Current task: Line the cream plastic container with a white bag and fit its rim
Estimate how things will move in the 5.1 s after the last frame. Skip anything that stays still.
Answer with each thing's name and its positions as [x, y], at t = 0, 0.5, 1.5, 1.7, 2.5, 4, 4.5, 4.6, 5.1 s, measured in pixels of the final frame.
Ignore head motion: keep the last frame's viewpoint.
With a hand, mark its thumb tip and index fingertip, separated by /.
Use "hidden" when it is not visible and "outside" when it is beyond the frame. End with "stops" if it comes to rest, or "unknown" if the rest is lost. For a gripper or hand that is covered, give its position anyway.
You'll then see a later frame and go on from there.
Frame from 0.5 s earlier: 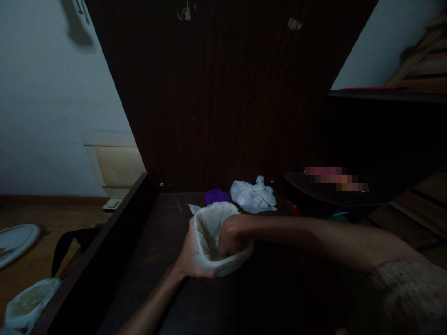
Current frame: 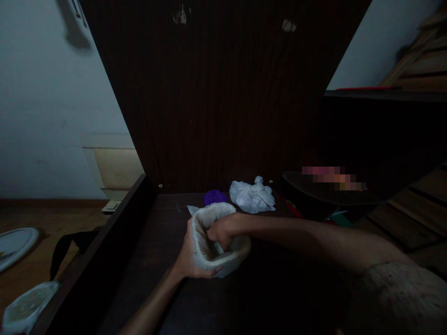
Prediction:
brown square rim: hidden hidden [278, 238] [278, 238] [221, 241] [219, 237] stops
left hand: [219, 267]/[202, 216] [219, 267]/[202, 214] [218, 267]/[202, 216] [217, 267]/[202, 216] [223, 271]/[204, 214] [221, 278]/[201, 213] [222, 270]/[204, 215] stops
right hand: [222, 253]/[219, 247] [213, 253]/[218, 251] [294, 265]/[273, 221] [289, 265]/[271, 220] [241, 284]/[207, 219] [211, 277]/[194, 212] [227, 207]/[210, 196] [234, 201]/[218, 194] [229, 219]/[217, 204]

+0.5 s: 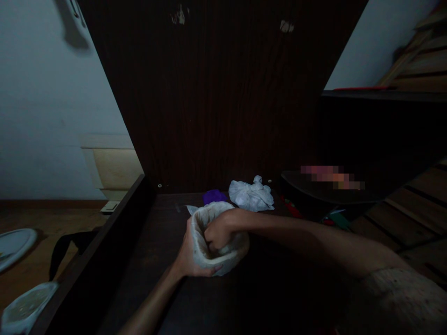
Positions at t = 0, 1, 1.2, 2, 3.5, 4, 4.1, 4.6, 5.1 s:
brown square rim: hidden [276, 237] [276, 237] [220, 240] [218, 236] stops
left hand: [218, 266]/[201, 213] [218, 266]/[201, 215] [217, 266]/[201, 215] [222, 270]/[203, 214] [220, 277]/[200, 212] [221, 268]/[203, 214] stops
right hand: [213, 252]/[217, 250] [292, 263]/[272, 220] [288, 264]/[269, 219] [240, 282]/[206, 218] [210, 275]/[193, 212] [225, 206]/[209, 195] [233, 200]/[217, 193] [228, 218]/[216, 203] [234, 221]/[222, 198]

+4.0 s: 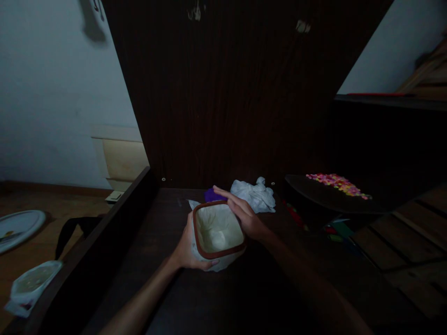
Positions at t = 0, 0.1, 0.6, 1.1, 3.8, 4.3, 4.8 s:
cream plastic container: [218, 235] [218, 235] [218, 235] [219, 237] [185, 194] stops
white liner bag: [218, 237] [218, 237] [218, 237] [219, 239] [185, 197] stops
brown square rim: [219, 229] [220, 229] [219, 229] [220, 230] [184, 183] stops
left hand: [217, 263]/[203, 210] [217, 263]/[203, 210] [216, 264]/[202, 207] [218, 264]/[202, 206] [153, 190]/[167, 178] unknown
right hand: [226, 203]/[211, 191] [234, 198]/[218, 190] [228, 215]/[217, 200] [234, 218]/[223, 196] [210, 179]/[202, 176] [205, 181]/[196, 177] unknown

